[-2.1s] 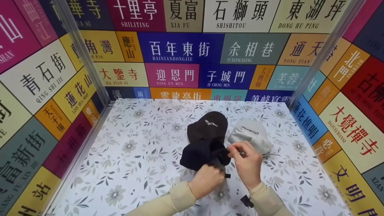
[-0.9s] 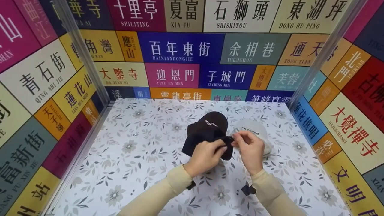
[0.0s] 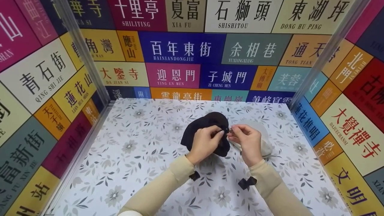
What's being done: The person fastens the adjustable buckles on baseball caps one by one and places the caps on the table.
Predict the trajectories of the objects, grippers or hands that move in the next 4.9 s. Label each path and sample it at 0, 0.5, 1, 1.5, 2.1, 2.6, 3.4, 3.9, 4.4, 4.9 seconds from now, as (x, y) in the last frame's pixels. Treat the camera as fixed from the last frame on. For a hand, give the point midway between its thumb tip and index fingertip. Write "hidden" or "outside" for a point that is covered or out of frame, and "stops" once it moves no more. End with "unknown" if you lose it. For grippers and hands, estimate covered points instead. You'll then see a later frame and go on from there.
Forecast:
right hand: (236, 124) (234, 123) (232, 122) (232, 122) (231, 124) (232, 124) (228, 129) (226, 130) stops

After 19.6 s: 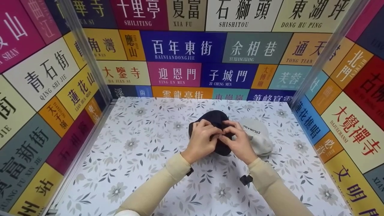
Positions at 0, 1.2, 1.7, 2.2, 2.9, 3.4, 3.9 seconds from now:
navy baseball cap: (213, 131) (214, 145) (219, 129) (213, 119) (182, 103) (165, 102) hidden
left hand: (224, 130) (220, 127) (218, 120) (205, 108) (177, 94) (162, 93) unknown
right hand: (224, 133) (225, 139) (234, 133) (252, 126) (252, 127) (250, 129) unknown

